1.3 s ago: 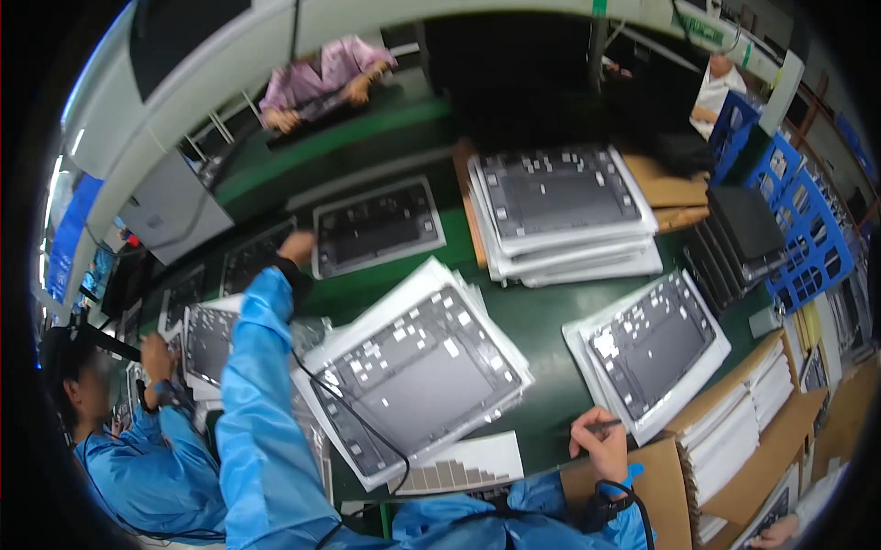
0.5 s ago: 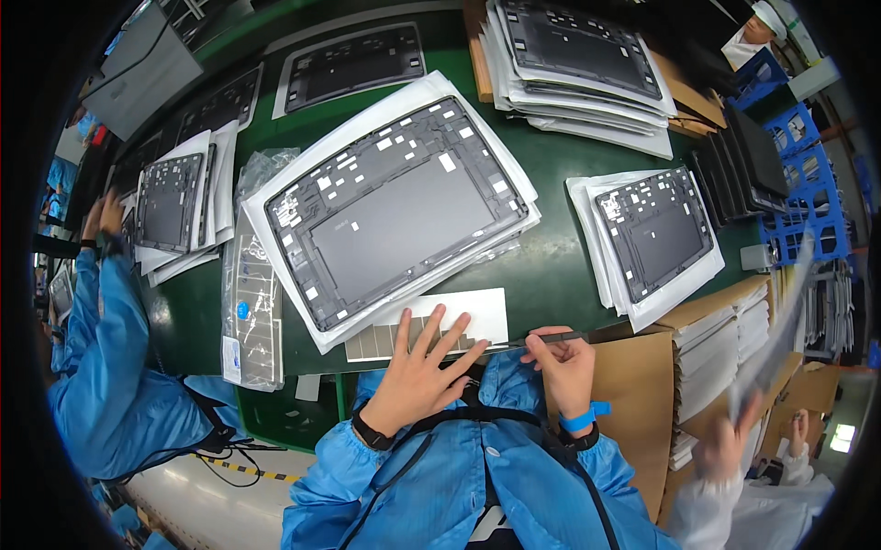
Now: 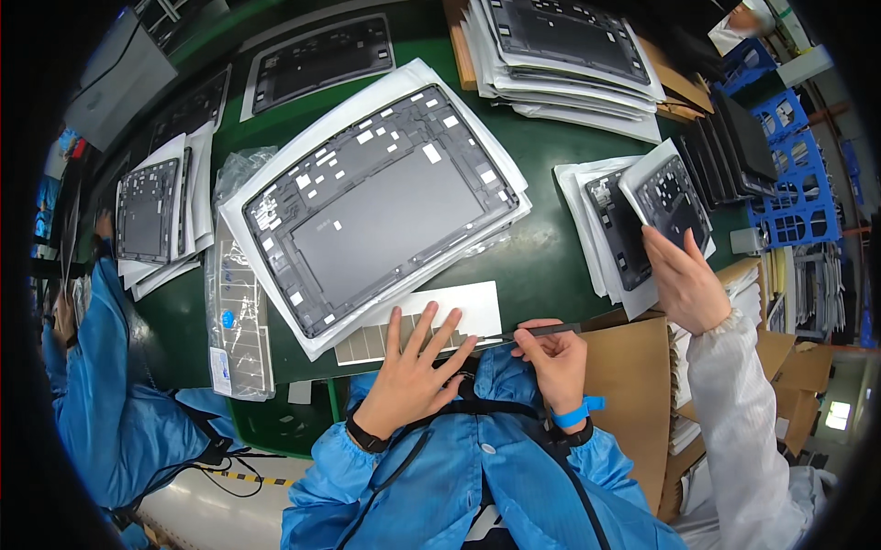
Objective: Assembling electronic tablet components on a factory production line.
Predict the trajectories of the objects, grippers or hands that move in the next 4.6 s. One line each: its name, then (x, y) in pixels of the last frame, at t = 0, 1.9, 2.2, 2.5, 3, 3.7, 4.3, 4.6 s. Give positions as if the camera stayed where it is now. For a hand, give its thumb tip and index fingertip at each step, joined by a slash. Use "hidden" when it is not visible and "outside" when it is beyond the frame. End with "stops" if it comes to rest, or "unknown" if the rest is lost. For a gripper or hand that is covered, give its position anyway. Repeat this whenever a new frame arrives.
black tweezers: (537, 331) (530, 339) (534, 341) (549, 335) (586, 131) (496, 100) stops
right hand: (519, 332)/(521, 325) (513, 342)/(518, 333) (517, 341)/(521, 332) (533, 334)/(536, 327) (569, 128)/(565, 125) (480, 99)/(481, 100) (477, 101)/(479, 103) (472, 104)/(474, 103)

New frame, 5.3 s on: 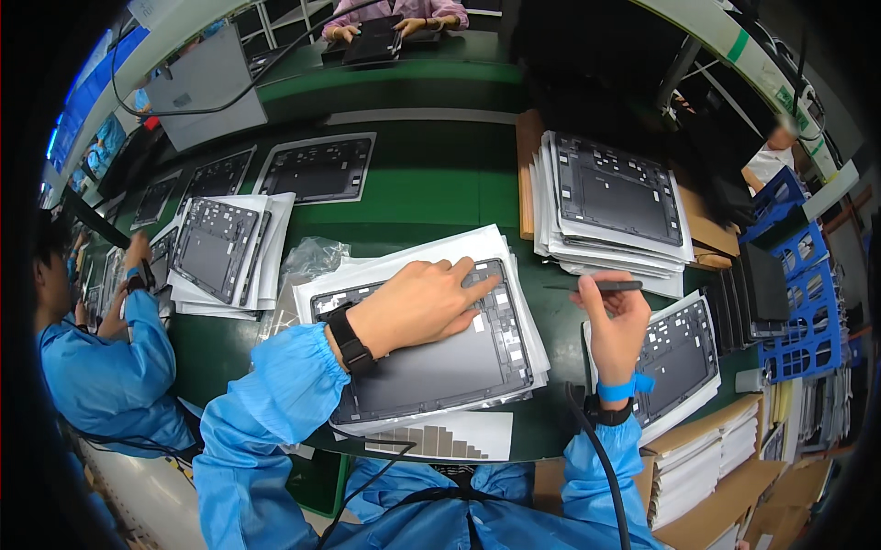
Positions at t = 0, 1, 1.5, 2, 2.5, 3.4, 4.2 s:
black tweezers: (600, 286) (520, 294) (512, 306) (515, 326) (602, 423) (538, 454) (566, 450)
dark tablet shell with white liner: (424, 341) (423, 337) (394, 323) (371, 200) (374, 173) (340, 178) (340, 178)
left hand: (471, 313)/(489, 277) (333, 359)/(317, 343) (296, 316)/(301, 313) (299, 175)/(308, 177) (350, 165)/(345, 158) (455, 486)/(480, 456) (453, 483)/(474, 447)
right hand: (582, 278)/(586, 280) (501, 308)/(509, 276) (492, 312)/(509, 288) (504, 330)/(513, 307) (600, 414)/(575, 418) (533, 451)/(523, 446) (561, 449)/(552, 443)

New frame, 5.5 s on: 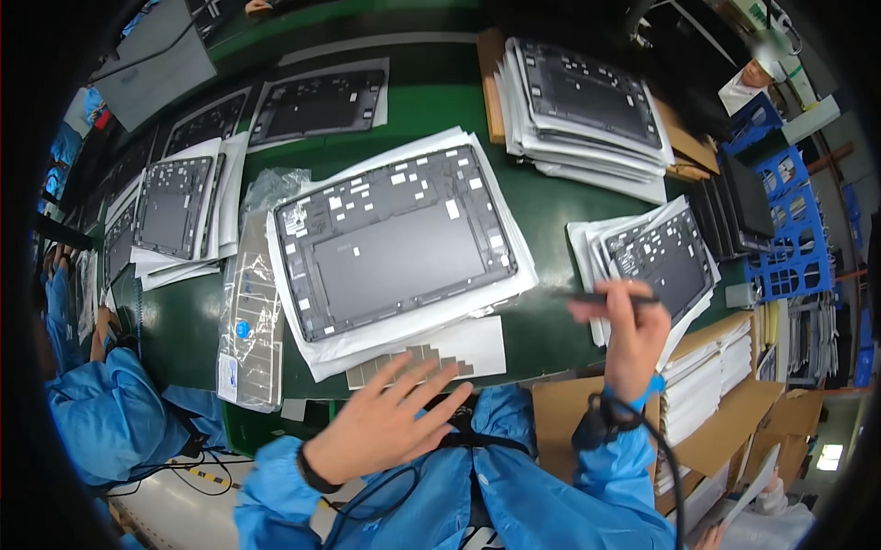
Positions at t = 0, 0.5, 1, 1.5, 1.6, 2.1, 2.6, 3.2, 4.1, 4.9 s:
black tweezers: (608, 298) (525, 160) (526, 164) (524, 161) (522, 160) (585, 175) (551, 226) (515, 226) (517, 220) (587, 318)
dark tablet shell with white liner: (394, 243) (394, 243) (394, 243) (394, 243) (394, 243) (394, 243) (394, 243) (394, 241) (390, 242) (375, 97)
left hand: (445, 424)/(469, 381) (435, 209)/(448, 174) (437, 206)/(449, 175) (444, 200)/(464, 170) (444, 200)/(466, 170) (436, 211)/(464, 173) (330, 257)/(326, 224) (308, 260)/(293, 257) (272, 243)/(299, 243) (314, 80)/(318, 85)
right hand: (612, 285)/(595, 286) (523, 152)/(516, 154) (526, 154)/(518, 157) (518, 154)/(514, 158) (516, 154)/(513, 159) (586, 159)/(580, 172) (534, 215)/(541, 215) (509, 227)/(513, 219) (487, 221)/(504, 223) (621, 290)/(578, 293)

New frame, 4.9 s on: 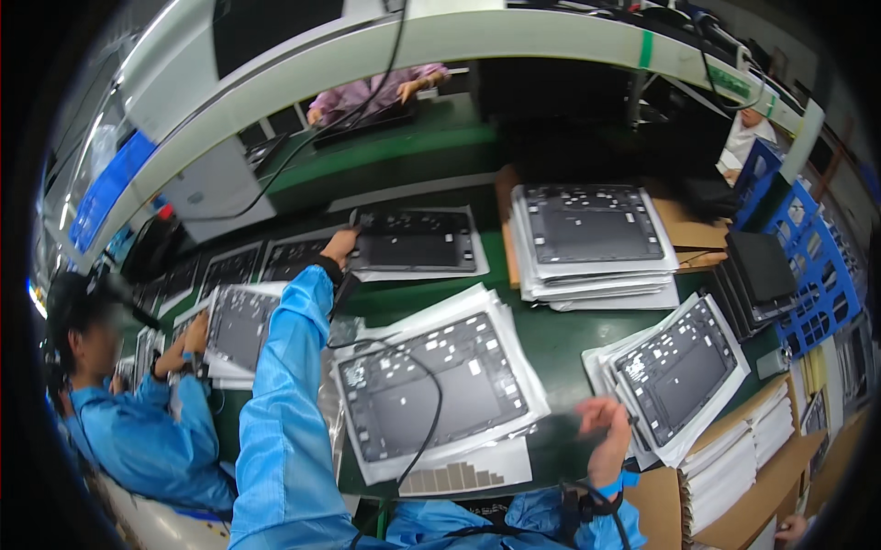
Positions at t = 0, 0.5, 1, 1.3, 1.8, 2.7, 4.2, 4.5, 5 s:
black tweezers: (592, 429) (580, 462) (549, 467) (546, 464) (549, 469) (549, 475) (548, 473) (553, 472) (535, 464)
left hand: (357, 225)/(362, 228) (358, 218)/(363, 200) (491, 514)/(504, 482) stops
right hand: (620, 402)/(584, 409) (565, 463)/(571, 451) (537, 467)/(543, 462) (532, 465)/(538, 461) (533, 469)/(540, 463) (532, 474)/(539, 470) (531, 474)/(538, 469) (537, 474)/(544, 464) (523, 471)/(526, 460)

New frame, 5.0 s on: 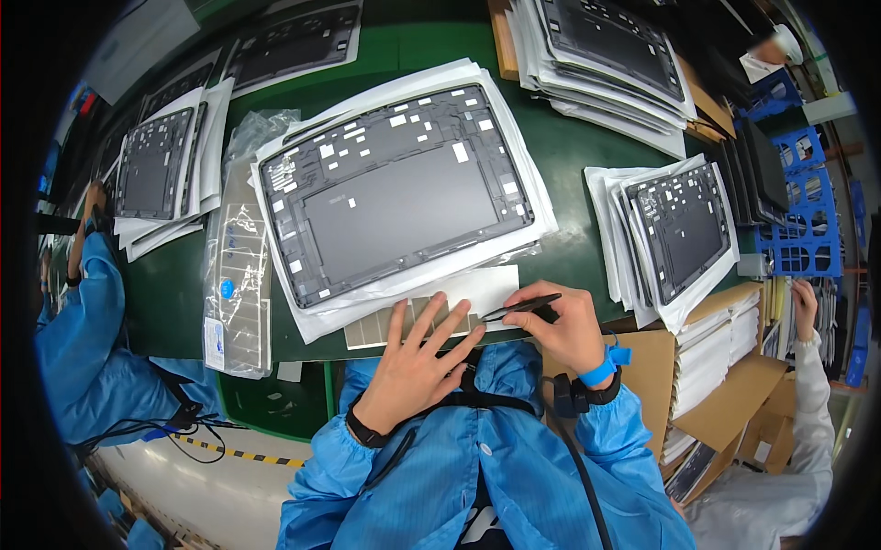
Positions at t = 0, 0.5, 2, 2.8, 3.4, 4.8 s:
black tweezers: (523, 305) (508, 284) (544, 272) (537, 307) (564, 84) (520, 86)
left hand: (458, 369)/(484, 331) (459, 368)/(484, 330) (471, 355)/(481, 307) (465, 355)/(474, 310) (419, 209)/(440, 151) (443, 161)/(461, 110)
right hand: (508, 315)/(511, 300) (496, 295)/(499, 288) (525, 282)/(527, 271) (521, 302)/(527, 298) (536, 83)/(541, 85) (502, 83)/(513, 86)

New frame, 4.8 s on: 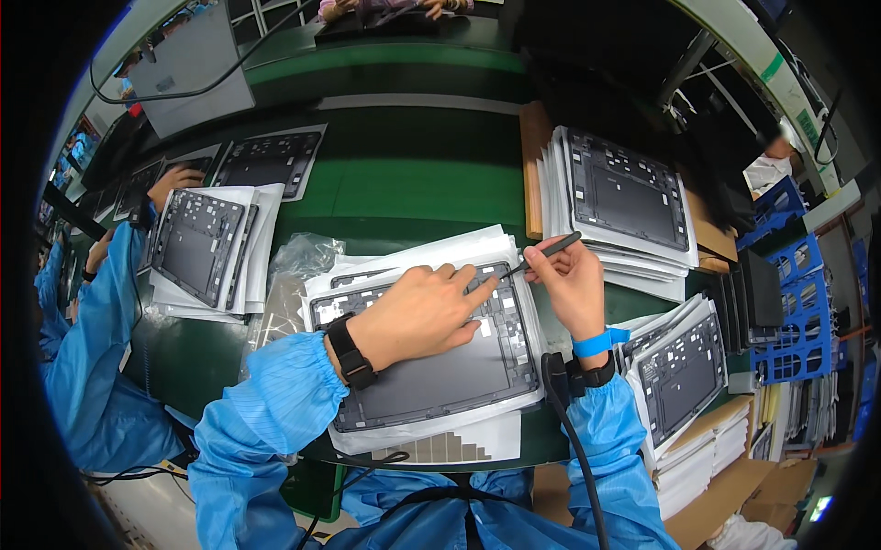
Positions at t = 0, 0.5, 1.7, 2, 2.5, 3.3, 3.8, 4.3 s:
black tweezers: (542, 254) (582, 256) (538, 324) (561, 326) (593, 327) (568, 434) (526, 473) (532, 449)
dark tablet shell with white liner: (427, 346) (427, 346) (418, 332) (426, 338) (414, 220) (393, 147) stops
left hand: (469, 322)/(489, 277) (475, 322)/(491, 281) (324, 353)/(313, 344) (318, 360)/(313, 354) (303, 217)/(315, 212) (344, 157)/(347, 132) (492, 487)/(496, 472) (466, 476)/(486, 450)
right hand: (527, 251)/(536, 252) (566, 249)/(575, 255) (525, 321)/(536, 317) (528, 323)/(526, 305) (592, 301)/(566, 288) (563, 435)/(570, 424) (515, 478)/(524, 463) (527, 451)/(530, 441)

